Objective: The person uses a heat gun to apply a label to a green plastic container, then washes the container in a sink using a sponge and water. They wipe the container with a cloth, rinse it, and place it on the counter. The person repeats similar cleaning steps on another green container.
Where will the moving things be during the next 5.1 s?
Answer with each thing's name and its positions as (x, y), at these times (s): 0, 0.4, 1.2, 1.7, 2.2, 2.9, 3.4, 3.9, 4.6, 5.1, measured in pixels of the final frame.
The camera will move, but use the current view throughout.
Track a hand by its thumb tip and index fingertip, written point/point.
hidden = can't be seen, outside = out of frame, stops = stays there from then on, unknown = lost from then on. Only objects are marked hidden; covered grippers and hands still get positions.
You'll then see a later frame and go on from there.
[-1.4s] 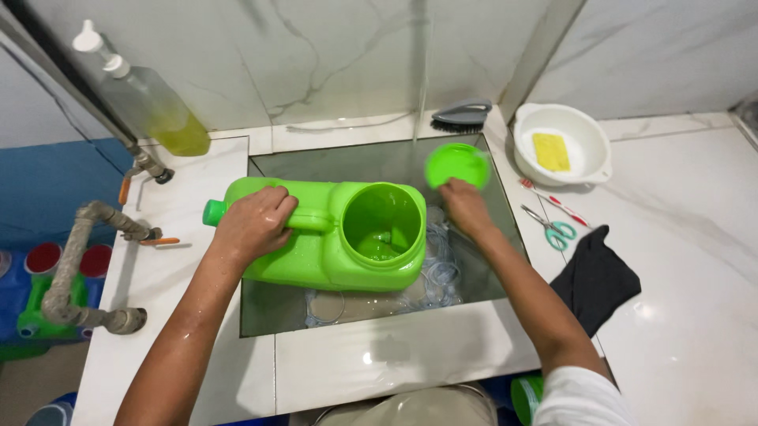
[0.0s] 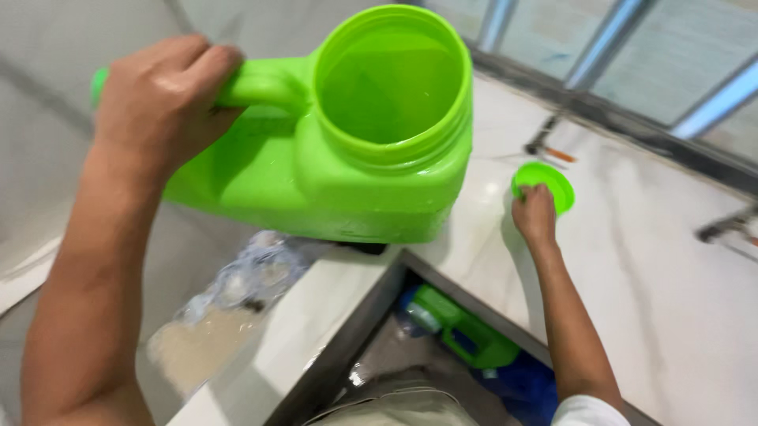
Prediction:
large green plastic jug: (320, 148) (526, 146) (529, 122) (520, 144) stops
round green lid: (545, 188) (622, 262) (622, 262) (622, 262) (615, 261) outside outside outside outside outside
left hand: (243, 99)/(222, 75) (514, 25)/(535, 12) (454, 41)/outside (432, 245)/(430, 232) (595, 293)/(604, 278) outside (742, 271)/(744, 273) outside outside outside
right hand: (518, 199)/(519, 187) (581, 206)/(588, 206) (557, 131)/(544, 119) (515, 226)/(516, 214) outside outside outside outside outside outside

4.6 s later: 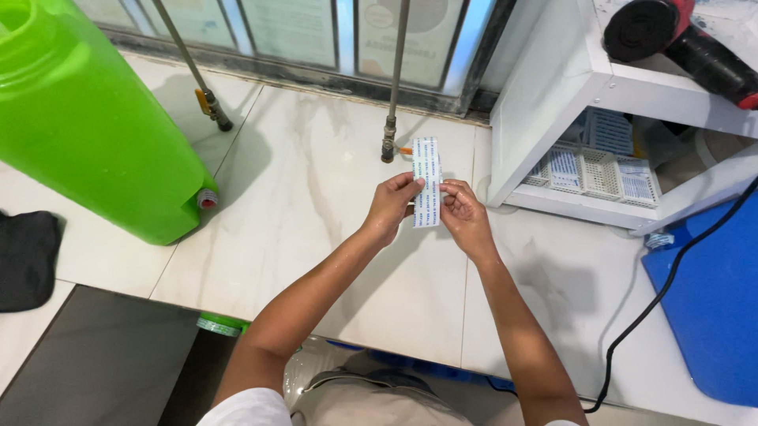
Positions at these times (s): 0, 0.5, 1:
round green lid: (428, 190) (398, 162) (415, 182)
left hand: (421, 180)/(429, 181) (382, 158)/(389, 154) (394, 178)/(405, 176)
right hand: (440, 206)/(436, 186) (435, 217)/(446, 178) (438, 190)/(440, 167)

